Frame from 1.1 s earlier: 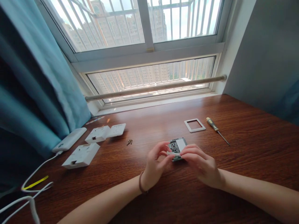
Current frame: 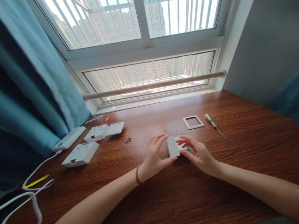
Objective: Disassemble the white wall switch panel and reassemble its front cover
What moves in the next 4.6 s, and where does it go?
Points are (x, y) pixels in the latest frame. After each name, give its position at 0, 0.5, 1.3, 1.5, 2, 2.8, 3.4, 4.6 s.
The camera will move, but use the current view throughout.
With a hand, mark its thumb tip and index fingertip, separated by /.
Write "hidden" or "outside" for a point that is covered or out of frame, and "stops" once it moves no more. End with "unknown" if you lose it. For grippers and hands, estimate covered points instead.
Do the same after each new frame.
left hand: (176, 159)/(172, 138) (175, 156)/(171, 138) (175, 162)/(175, 141) (175, 160)/(175, 140) (175, 161)/(175, 141) (175, 162)/(173, 141) (171, 153)/(176, 144) (170, 155)/(176, 145)
right hand: (183, 151)/(179, 139) (182, 156)/(173, 145) (182, 154)/(172, 146) (182, 153)/(172, 146) (183, 154)/(172, 146) (181, 157)/(174, 140) (182, 155)/(175, 140) (181, 159)/(177, 136)

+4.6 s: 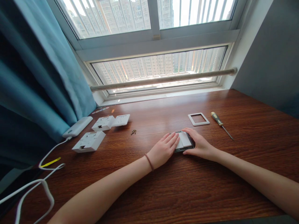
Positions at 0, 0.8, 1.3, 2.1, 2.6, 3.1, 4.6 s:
white square switch frame: (199, 119) (199, 119) (199, 119) (183, 135) (164, 124) (169, 127) (181, 141)
left hand: (174, 149)/(181, 140) (173, 147)/(179, 137) (173, 149)/(178, 136) (179, 153)/(171, 127) (158, 129)/(158, 125) (161, 132)/(161, 126) (177, 155)/(174, 131)
right hand: (184, 153)/(182, 131) (184, 154)/(182, 132) (192, 132)/(189, 122) (190, 150)/(180, 146) (188, 149)/(186, 124) (189, 152)/(184, 126) (191, 153)/(185, 131)

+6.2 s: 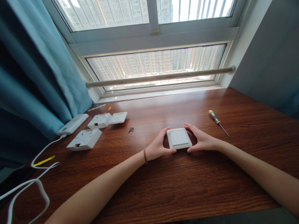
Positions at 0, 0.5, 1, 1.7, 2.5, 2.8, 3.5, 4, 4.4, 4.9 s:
white rocker button cover: (175, 138) (175, 137) (175, 143) (174, 145) (172, 135) (172, 135) (169, 132) (113, 132) (106, 135) (106, 135)
grey switch base with white rocker: (179, 140) (179, 139) (179, 143) (178, 149) (177, 138) (177, 137) (174, 135) (117, 133) (109, 136) (109, 136)
white square switch frame: (179, 138) (179, 139) (179, 143) (178, 149) (177, 137) (177, 137) (174, 135) (117, 133) (109, 136) (110, 135)
left hand: (175, 152)/(171, 129) (176, 151)/(170, 128) (173, 141)/(171, 129) (170, 142)/(177, 139) (178, 147)/(175, 136) (177, 146)/(177, 137) (171, 138)/(174, 133) (114, 137)/(114, 134) (105, 140)/(106, 138) (106, 139)/(107, 138)
right hand: (189, 152)/(184, 124) (188, 150)/(183, 125) (189, 153)/(181, 129) (193, 152)/(179, 129) (186, 138)/(179, 133) (185, 137)/(178, 132) (184, 141)/(178, 133) (185, 136)/(181, 133) stops

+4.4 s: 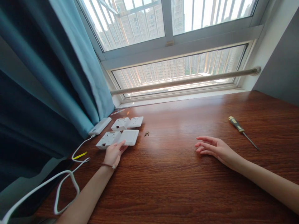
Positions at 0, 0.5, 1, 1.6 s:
left hand: (125, 141)/(126, 139) (126, 140)/(126, 139) (126, 141)/(126, 138) (124, 143)/(119, 138)

